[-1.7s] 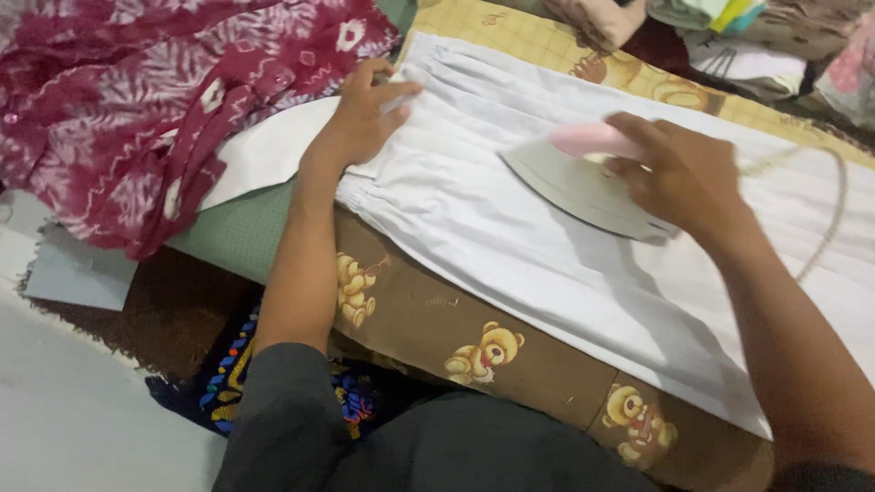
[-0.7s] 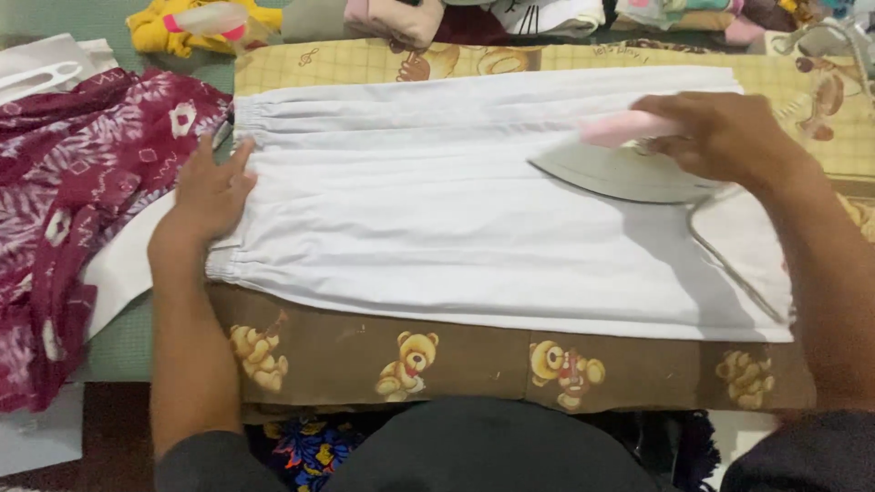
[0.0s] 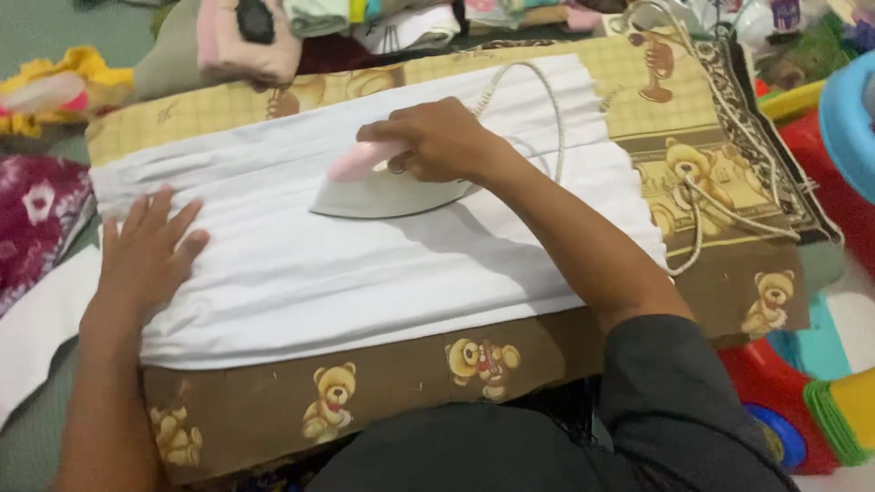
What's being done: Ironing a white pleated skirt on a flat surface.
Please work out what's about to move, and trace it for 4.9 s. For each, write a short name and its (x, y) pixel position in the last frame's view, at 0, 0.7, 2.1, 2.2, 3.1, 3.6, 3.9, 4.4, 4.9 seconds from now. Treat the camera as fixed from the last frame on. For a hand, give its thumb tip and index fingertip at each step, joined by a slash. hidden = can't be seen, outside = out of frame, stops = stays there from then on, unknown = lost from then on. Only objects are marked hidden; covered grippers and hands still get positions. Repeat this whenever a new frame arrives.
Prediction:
white iron with pink handle: (387, 184) (623, 110) (572, 113) (568, 98) (487, 173) (528, 170) (398, 196) (370, 205) (218, 256)
white pleated skirt: (390, 232) (390, 232) (390, 232) (390, 232) (390, 232) (373, 224) (409, 229) (389, 223) (389, 223)
left hand: (203, 237)/(195, 203) (211, 244)/(202, 210) (207, 232)/(196, 201) (204, 236)/(193, 203) (284, 272)/(284, 238) (165, 272)/(160, 266) (179, 260)/(172, 259) (164, 260)/(139, 236) (127, 250)/(127, 218)
right hand: (396, 168)/(364, 136) (639, 107)/(640, 53) (574, 83)/(592, 46) (572, 63)/(589, 24) (508, 161)/(484, 130) (554, 158)/(538, 125) (417, 179)/(391, 148) (382, 189)/(355, 156) (225, 234)/(175, 213)

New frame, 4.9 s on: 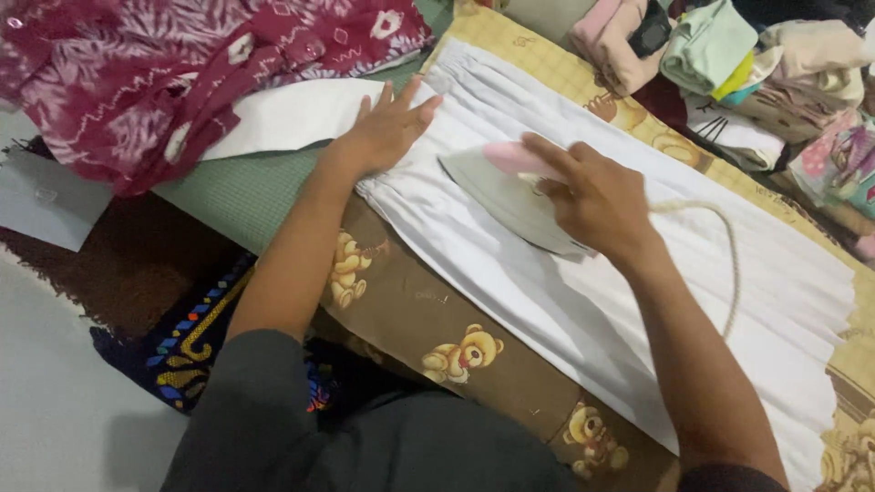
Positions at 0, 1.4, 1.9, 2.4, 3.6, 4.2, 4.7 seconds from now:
white iron with pink handle: (517, 195) (631, 231) (540, 152) (618, 210) (555, 170) (654, 217) (551, 146)
white pleated skirt: (588, 273) (588, 273) (588, 273) (588, 273) (595, 257) (600, 263) (605, 261)
left hand: (429, 122)/(438, 97) (446, 133)/(446, 95) (432, 134)/(443, 91) (430, 111)/(441, 92) (439, 85)/(429, 86) (441, 79)/(433, 79) (438, 73)/(432, 74)
right hand: (540, 187)/(528, 142) (659, 223)/(645, 175) (560, 139)/(550, 88) (637, 200)/(637, 151) (581, 154)/(586, 112) (678, 210)/(684, 169) (565, 130)/(575, 90)

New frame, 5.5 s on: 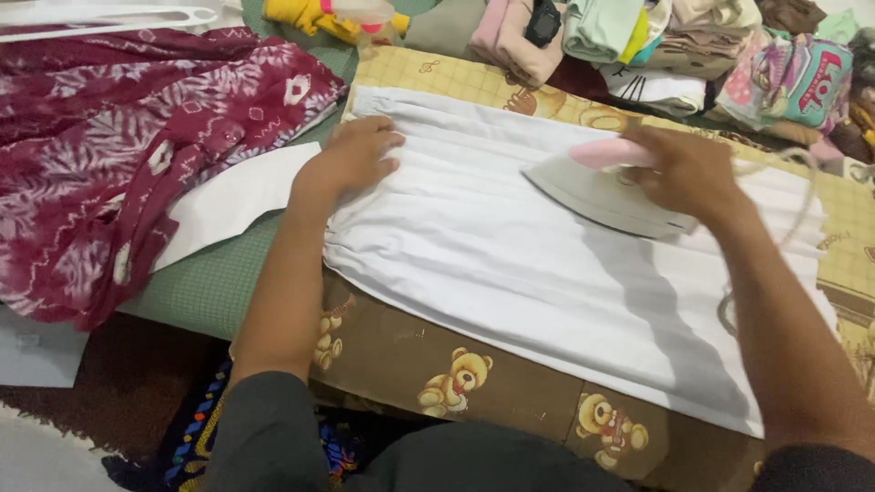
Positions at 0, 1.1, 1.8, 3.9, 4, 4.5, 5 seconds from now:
white iron with pink handle: (608, 189) (636, 193) (543, 174) outside outside (787, 255) outside
white pleated skirt: (567, 249) (567, 249) (577, 254) (536, 243) (536, 245) (539, 256) (552, 263)
left hand: (395, 159)/(397, 143) (394, 162)/(397, 133) (381, 141)/(395, 130) (376, 150)/(386, 131) (373, 152)/(384, 134) (376, 157)/(390, 135) (579, 176)/(592, 161)
right hand: (624, 180)/(626, 138) (652, 182)/(648, 147) (558, 162)/(544, 122) outside outside (814, 239)/(857, 210) outside

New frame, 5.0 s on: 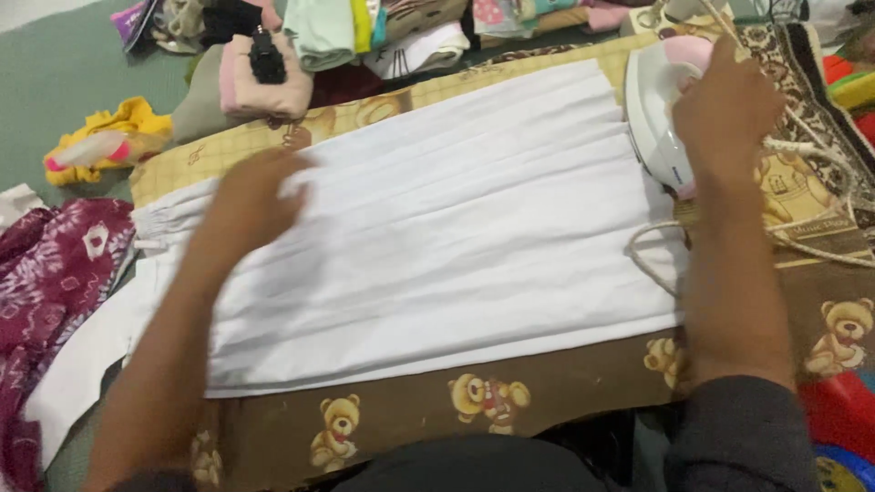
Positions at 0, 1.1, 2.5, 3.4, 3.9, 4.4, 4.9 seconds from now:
white iron with pink handle: (670, 112) (660, 117) (568, 121) (399, 193) (483, 173) (550, 131) (562, 141)
left hand: (306, 188)/(311, 167) (583, 103)/(563, 68) (175, 232)/(159, 207) (166, 240)/(142, 212) (156, 244)/(133, 216) (160, 242)/(141, 215) (154, 247)/(136, 223)
right hand: (688, 82)/(724, 54) (670, 99)/(695, 64) (573, 94)/(578, 43) (393, 168)/(378, 127) (485, 152)/(469, 95) (564, 112)/(554, 56) (577, 118)/(567, 69)

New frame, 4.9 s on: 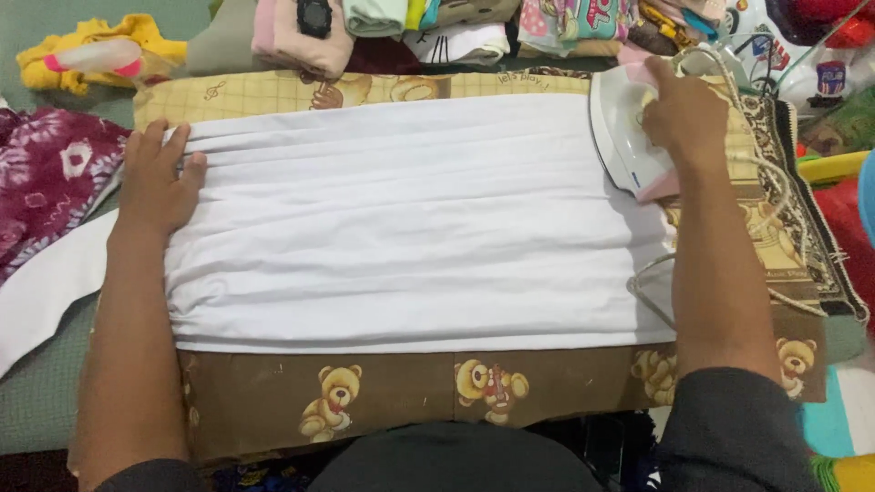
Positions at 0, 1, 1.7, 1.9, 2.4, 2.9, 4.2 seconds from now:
white iron with pink handle: (632, 130) (605, 169) (421, 170) (426, 172) (570, 156) (425, 163) (361, 173)
white pleated skirt: (417, 228) (417, 228) (445, 218) (443, 221) (435, 218) (444, 210) (441, 207)
left hand: (203, 159)/(186, 131) (216, 154)/(193, 119) (211, 208)/(199, 205) (216, 207)/(199, 209) (240, 216)/(228, 208) (240, 239)/(234, 228) (218, 225)/(206, 230)
right hand: (653, 109)/(654, 60) (630, 158)/(623, 122) (432, 155)/(413, 122) (439, 154)/(411, 123) (568, 153)/(538, 131) (434, 148)/(410, 115) (370, 157)/(334, 125)

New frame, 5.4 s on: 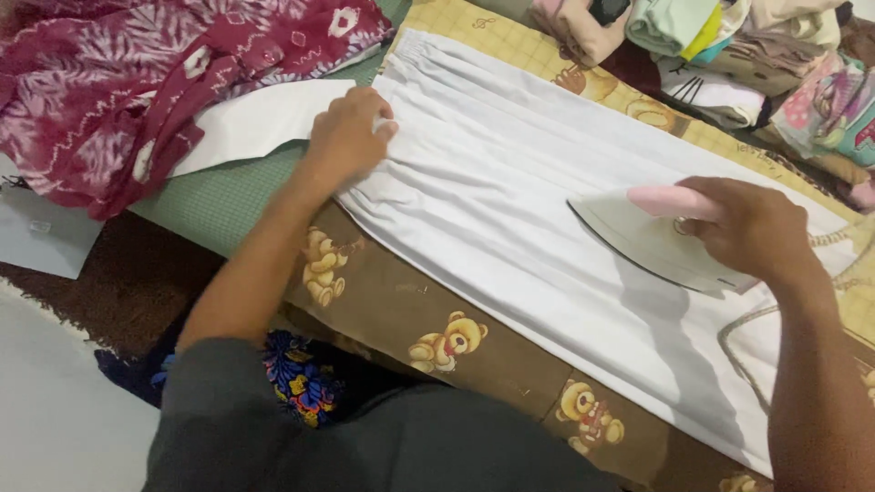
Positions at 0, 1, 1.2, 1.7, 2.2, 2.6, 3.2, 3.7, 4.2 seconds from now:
white iron with pink handle: (663, 238) (495, 161) (572, 201) (760, 319) outside outside (793, 295) (685, 236) (592, 195)
white pleated skirt: (588, 239) (574, 246) (584, 257) (573, 240) (558, 233) (567, 238) (584, 236) (583, 245) (597, 255)
left hand: (394, 127)/(385, 115) (363, 107)/(373, 102) (364, 109)/(372, 102) (354, 110)/(360, 102) (359, 117)/(361, 111) (398, 124)/(396, 120) (510, 208)/(509, 201) (492, 203)/(495, 198) (453, 181)/(458, 177)
right hand: (683, 230)/(681, 187) (511, 151)/(497, 100) (590, 192)/(579, 142) (794, 323)/(801, 283) outside outside (829, 298)/(832, 259) (713, 236)/(710, 194) (618, 185)/(598, 146)

